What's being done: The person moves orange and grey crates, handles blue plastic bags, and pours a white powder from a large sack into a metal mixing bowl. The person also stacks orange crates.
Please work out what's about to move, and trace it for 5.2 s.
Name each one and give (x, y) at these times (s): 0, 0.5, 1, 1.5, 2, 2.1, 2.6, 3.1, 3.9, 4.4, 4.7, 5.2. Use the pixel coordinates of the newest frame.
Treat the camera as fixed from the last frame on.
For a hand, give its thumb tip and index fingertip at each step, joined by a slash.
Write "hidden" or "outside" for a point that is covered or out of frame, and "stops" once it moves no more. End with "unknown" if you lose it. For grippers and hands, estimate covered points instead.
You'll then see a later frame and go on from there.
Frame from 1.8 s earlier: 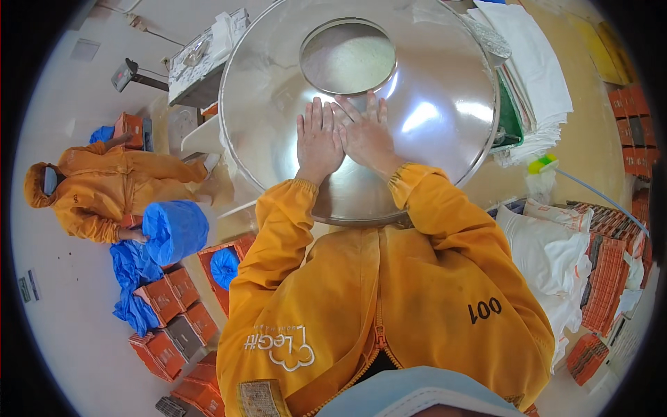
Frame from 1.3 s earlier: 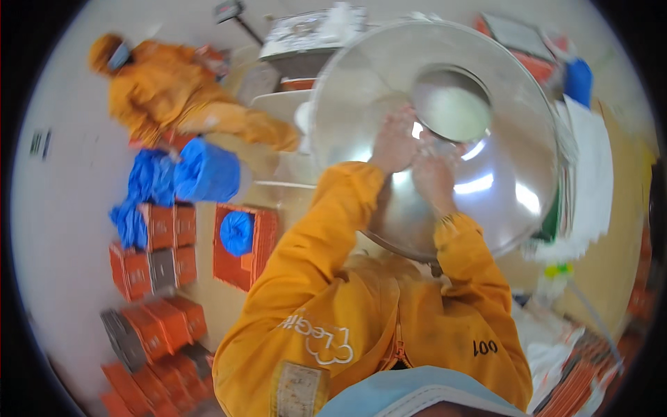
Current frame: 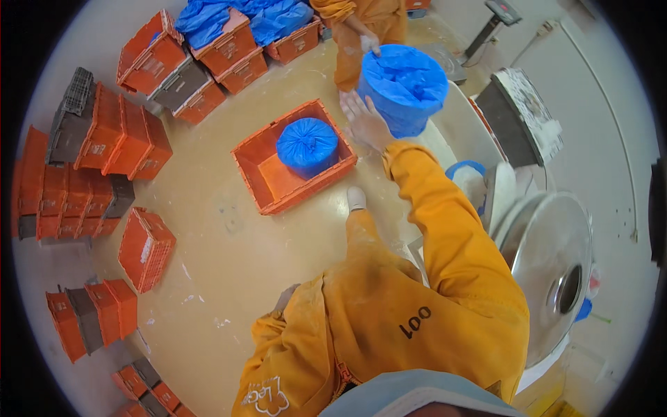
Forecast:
left hand: (304, 292)/(302, 285) (290, 213)/(289, 211) (294, 245)/(292, 246) (272, 259)/(273, 256) (286, 335)/(287, 334) (287, 335)/(289, 333) (234, 334)/(235, 331) (200, 324)/(202, 322) (125, 290)/(126, 287) (101, 242)/(102, 240) (66, 171)/(62, 161) (58, 137)/(54, 131)
right hand: (346, 128)/(346, 104) (339, 64)/(341, 47) (344, 68)/(347, 52) (352, 208)/(356, 207) (237, 239)/(240, 234) (249, 262)/(250, 256) (230, 242)/(234, 238) (188, 235)/(191, 227) (158, 234)/(164, 229) (153, 211)/(159, 206) (136, 175)/(142, 171) (158, 178)/(165, 177)

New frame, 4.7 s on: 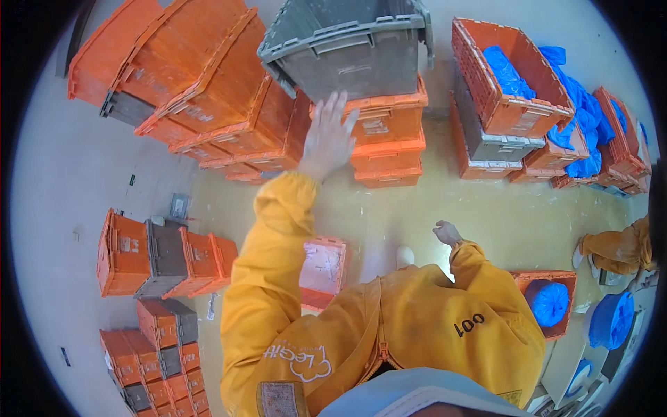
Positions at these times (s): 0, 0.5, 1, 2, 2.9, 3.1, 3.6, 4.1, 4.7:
grey plastic crate: (349, 47) (354, 39) (366, 36) (374, 27) (278, 194) (232, 218) (302, 261) (284, 230) (320, 237)
left hand: (353, 138)/(355, 110) (351, 44)/(338, 23) (357, 97)/(351, 80) (184, 78)/(213, 57) (220, 329)/(216, 312) (212, 352)/(207, 337) (305, 340)/(303, 327) (266, 327)/(265, 318) (322, 318)/(319, 308)
right hand: (434, 230)/(438, 226) (460, 259)/(462, 259) (474, 110)/(479, 102) outside (123, 248)/(133, 242) (135, 202)/(140, 209) (280, 221)/(285, 230) (197, 215)/(210, 224) (226, 285)/(237, 281)

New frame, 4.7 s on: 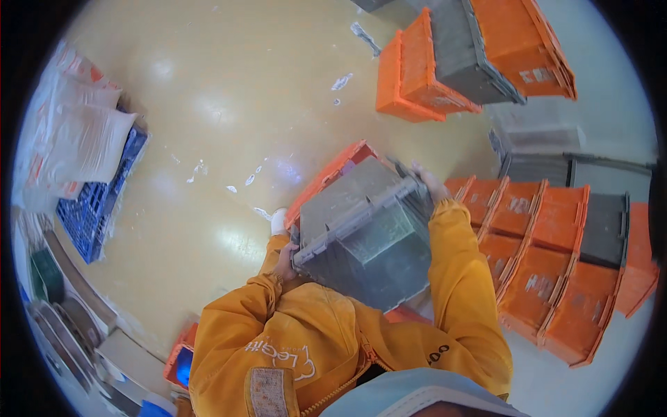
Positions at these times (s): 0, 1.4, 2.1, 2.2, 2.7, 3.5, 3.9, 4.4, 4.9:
grey plastic crate: (365, 235) (333, 352) stops
blue plastic bag: hidden hidden (419, 390) (419, 390) (407, 370) outside outside outside outside
bundle of blue plastic bags: hidden hidden (447, 396) (447, 396) (435, 364) outside outside outside outside
left hand: (297, 246)/(308, 243) (421, 382)/(432, 380) (497, 380)/(505, 373) (483, 382)/(488, 377) (422, 363)/(415, 353) outside outside outside outside
right hand: (414, 164)/(404, 173) (405, 397)/(410, 402) outside/(377, 416) outside/(374, 412) (259, 368)/(257, 363) (285, 413)/(281, 410) (246, 373)/(245, 369) (260, 368)/(261, 365) (264, 388)/(262, 384)

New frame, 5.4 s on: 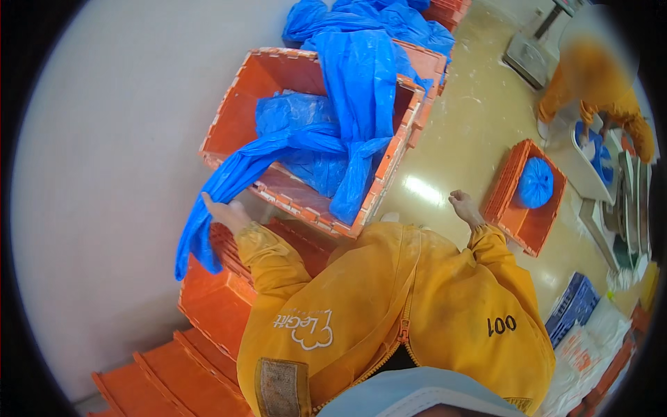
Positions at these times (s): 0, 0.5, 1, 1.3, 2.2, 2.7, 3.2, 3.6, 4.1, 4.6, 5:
blue plastic bag: (240, 172) (262, 29) (513, 192) (561, 303) (498, 311) (516, 326) (517, 319) (493, 299) (507, 301) (490, 313) (495, 316)
left hand: (200, 197)/(204, 190) (292, 32)/(282, 28) (542, 231)/(561, 226) (582, 326)/(591, 321) (454, 255)/(456, 251) (530, 326)/(548, 319) (534, 306)/(538, 309) (500, 255)/(510, 247) (502, 256)/(520, 236) (487, 274)/(497, 262) (508, 272)/(513, 259)
right hand: (451, 198)/(453, 195) (456, 282)/(456, 282) (499, 296)/(502, 284) (493, 297)/(487, 286) (525, 342)/(532, 341) (507, 331)/(516, 328) (520, 340)/(521, 342) (488, 350)/(493, 349) (503, 351)/(516, 355) (483, 360)/(495, 363) (484, 365)/(496, 369)

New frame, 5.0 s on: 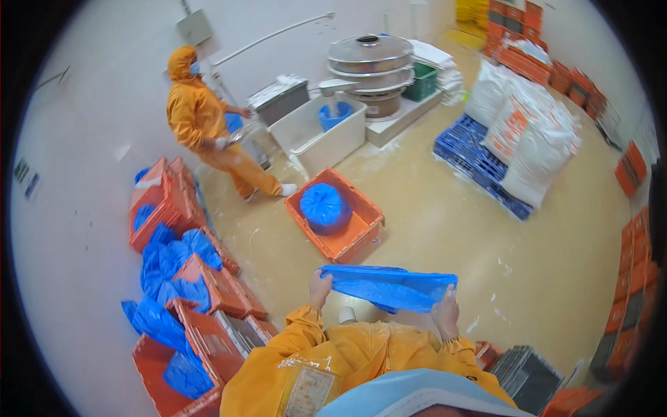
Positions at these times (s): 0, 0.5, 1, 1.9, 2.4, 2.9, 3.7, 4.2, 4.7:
blue plastic bag: (389, 289) (385, 278) (379, 272) (292, 242) (286, 249) (296, 280) (339, 276) (351, 267) (330, 287)
left hand: (330, 278)/(325, 269) (330, 292)/(318, 270) (322, 282)/(308, 263) (283, 244)/(276, 230) (304, 260)/(296, 255) (265, 296)/(267, 298) (309, 280)/(305, 283) (317, 273)/(313, 273) (304, 296)/(301, 300)
right hand: (439, 306)/(455, 286) (438, 289)/(453, 267) (433, 277)/(448, 254) (275, 234)/(278, 219) (295, 279)/(288, 264) (381, 275)/(385, 262) (429, 279)/(430, 276) (449, 293)/(450, 292) (436, 286)/(438, 284)

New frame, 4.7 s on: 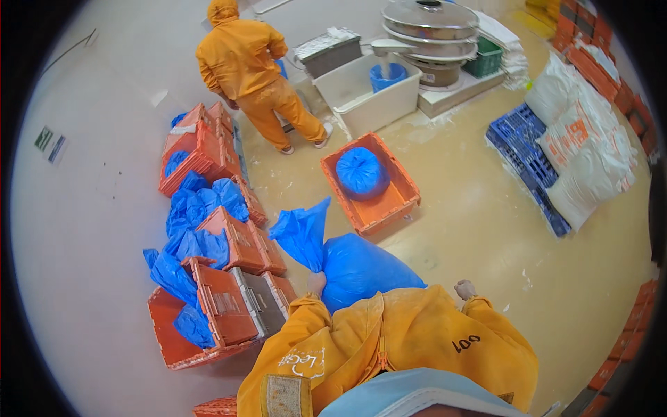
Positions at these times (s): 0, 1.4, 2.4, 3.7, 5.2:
blue plastic bag: (349, 266) (281, 252) (271, 196) (268, 197) (292, 225)
white plastic bucket: (280, 99) (280, 99) (280, 99) (280, 99) (312, 215)
left hand: (321, 270)/(317, 272) (263, 271)/(264, 271) (247, 210)/(254, 210) (263, 224)/(265, 228) (291, 234)/(298, 236)
right hand: (455, 287)/(458, 285) (359, 235)/(364, 233) (303, 167)/(312, 171) (260, 189)/(272, 172) (310, 237)/(312, 240)

